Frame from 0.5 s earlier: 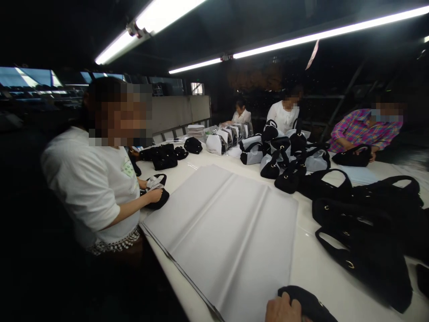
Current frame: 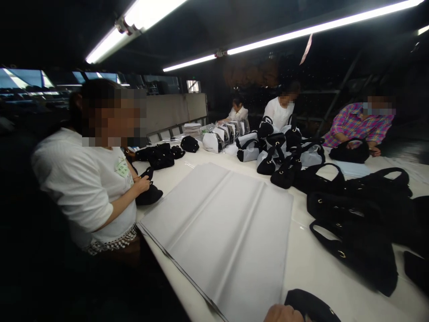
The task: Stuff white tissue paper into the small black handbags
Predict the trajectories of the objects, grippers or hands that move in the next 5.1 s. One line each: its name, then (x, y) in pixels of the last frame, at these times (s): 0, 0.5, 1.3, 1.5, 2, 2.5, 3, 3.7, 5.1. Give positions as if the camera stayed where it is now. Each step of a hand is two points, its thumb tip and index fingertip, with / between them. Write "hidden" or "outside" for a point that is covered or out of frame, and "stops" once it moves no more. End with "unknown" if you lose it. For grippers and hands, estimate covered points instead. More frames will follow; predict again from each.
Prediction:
small black handbag: outside outside outside outside outside outside outside outside (289, 288)

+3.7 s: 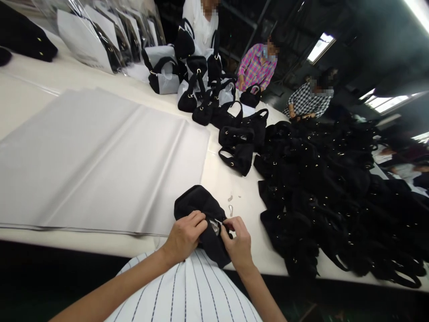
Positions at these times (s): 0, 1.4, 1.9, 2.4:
small black handbag: (202, 223) (200, 197) (209, 198) (218, 198)
crumpled white tissue paper: (214, 226) hidden hidden (221, 198)
left hand: (197, 226)/(205, 230) (181, 185)/(186, 181) (151, 168)/(153, 172) (195, 198)/(195, 196)

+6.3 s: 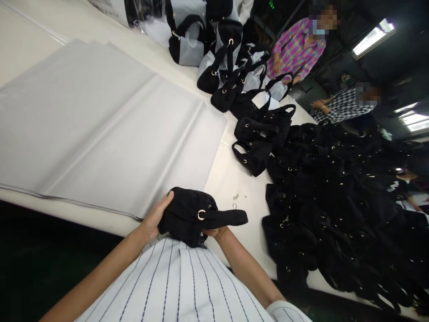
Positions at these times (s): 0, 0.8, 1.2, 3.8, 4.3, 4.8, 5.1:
small black handbag: (192, 216) (184, 222) (195, 211) (195, 212) (180, 215) (179, 210) (185, 212)
crumpled white tissue paper: hidden hidden hidden hidden hidden (174, 206) (189, 220)
left hand: (171, 194)/(180, 192) (153, 207)/(168, 200) (169, 211)/(172, 196) unknown

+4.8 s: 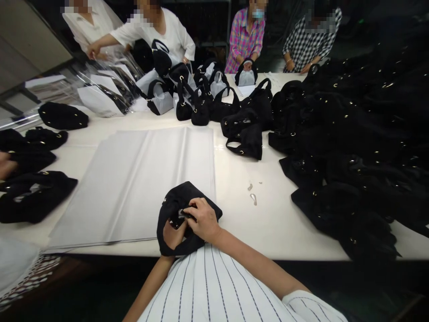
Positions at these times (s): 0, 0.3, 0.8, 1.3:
small black handbag: (188, 216) (192, 215) (195, 216) (208, 215)
crumpled white tissue paper: (182, 214) (197, 220) (204, 220) (211, 219)
left hand: (187, 220)/(181, 217) (191, 229)/(191, 228) (219, 244)/(224, 247) unknown
right hand: (191, 216)/(185, 209) (209, 213)/(200, 196) (208, 211)/(201, 195) (220, 212)/(216, 196)

